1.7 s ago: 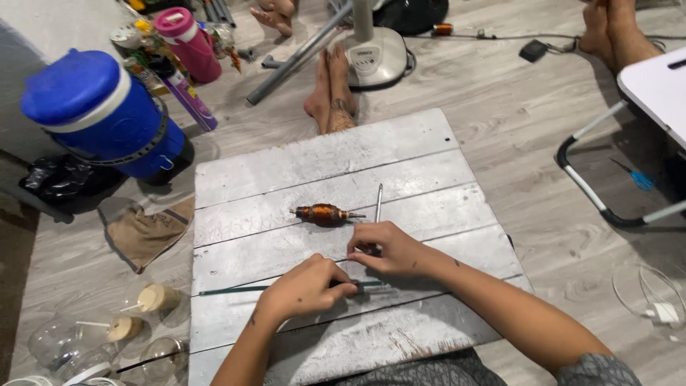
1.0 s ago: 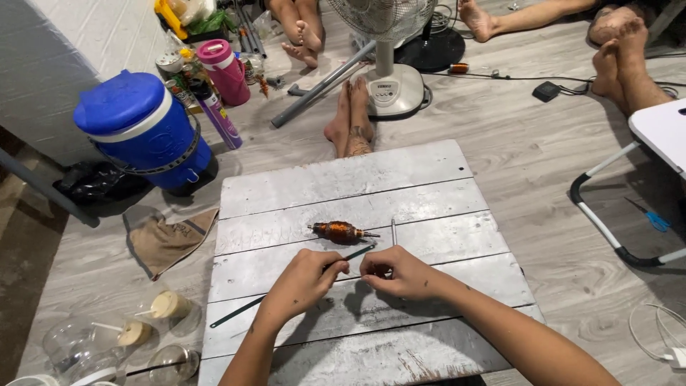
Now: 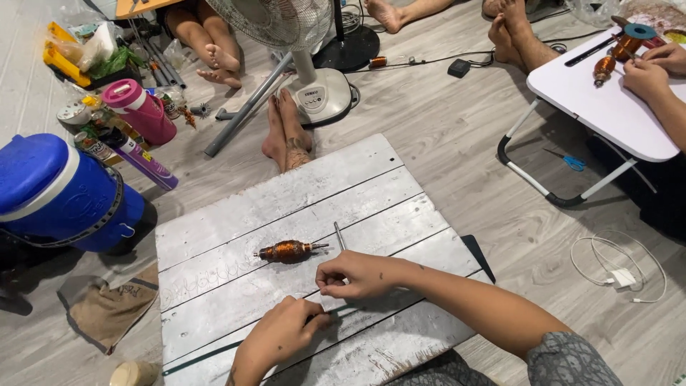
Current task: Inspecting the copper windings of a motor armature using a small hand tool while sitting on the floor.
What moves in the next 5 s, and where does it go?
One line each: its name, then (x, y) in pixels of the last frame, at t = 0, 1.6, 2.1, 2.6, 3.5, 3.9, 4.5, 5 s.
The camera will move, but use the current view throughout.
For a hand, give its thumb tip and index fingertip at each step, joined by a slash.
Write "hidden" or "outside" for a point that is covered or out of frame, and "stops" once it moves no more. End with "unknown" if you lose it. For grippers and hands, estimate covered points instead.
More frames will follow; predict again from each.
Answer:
green hacksaw blade: (255, 338) (254, 326) (255, 328) (260, 322) (268, 310) (261, 330) (257, 321) (282, 311)
left hand: (327, 321)/(320, 331) (311, 288)/(310, 301) (306, 289)/(311, 306) (305, 284)/(311, 298) (312, 284)/(314, 290) (332, 301)/(324, 309) (302, 278)/(304, 284) (326, 302)/(326, 305)

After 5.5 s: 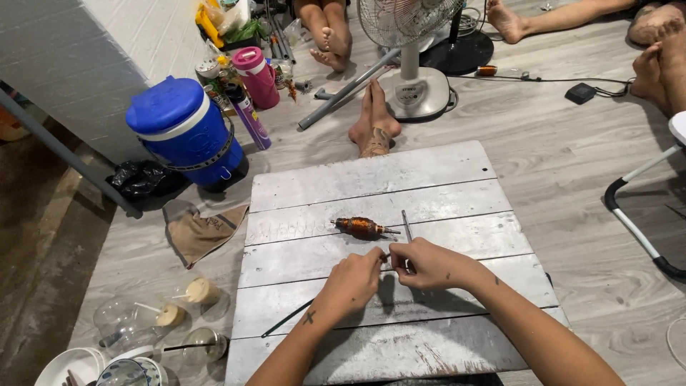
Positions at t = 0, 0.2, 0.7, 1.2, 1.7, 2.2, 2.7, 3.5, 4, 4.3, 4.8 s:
green hacksaw blade: (325, 294) (331, 285) (329, 278) (318, 273) (267, 248) (151, 274) (235, 286) (339, 281) (337, 289) (330, 284) (333, 278)
pen with orange grip: (408, 235) (408, 235) (408, 235) (436, 227) (461, 224) (471, 215) (491, 217) stops
left hand: (377, 265)/(378, 267) (377, 255)/(379, 258) (372, 245)/(372, 255) (356, 235)/(358, 249) (280, 210)/(290, 226) (134, 227)/(150, 238) (266, 258)/(274, 263) (389, 271)/(383, 283) (387, 278)/(384, 297) (377, 257)/(380, 273) (371, 248)/(380, 264)
right hand: (402, 276)/(400, 273) (400, 269)/(395, 267) (406, 275)/(398, 261) (416, 247)/(410, 243) (443, 220)/(429, 207) (449, 209)/(439, 196) (476, 203)/(477, 195) (400, 269)/(404, 271) (404, 259)/(399, 263) (403, 264)/(397, 267) (399, 258)/(396, 261)

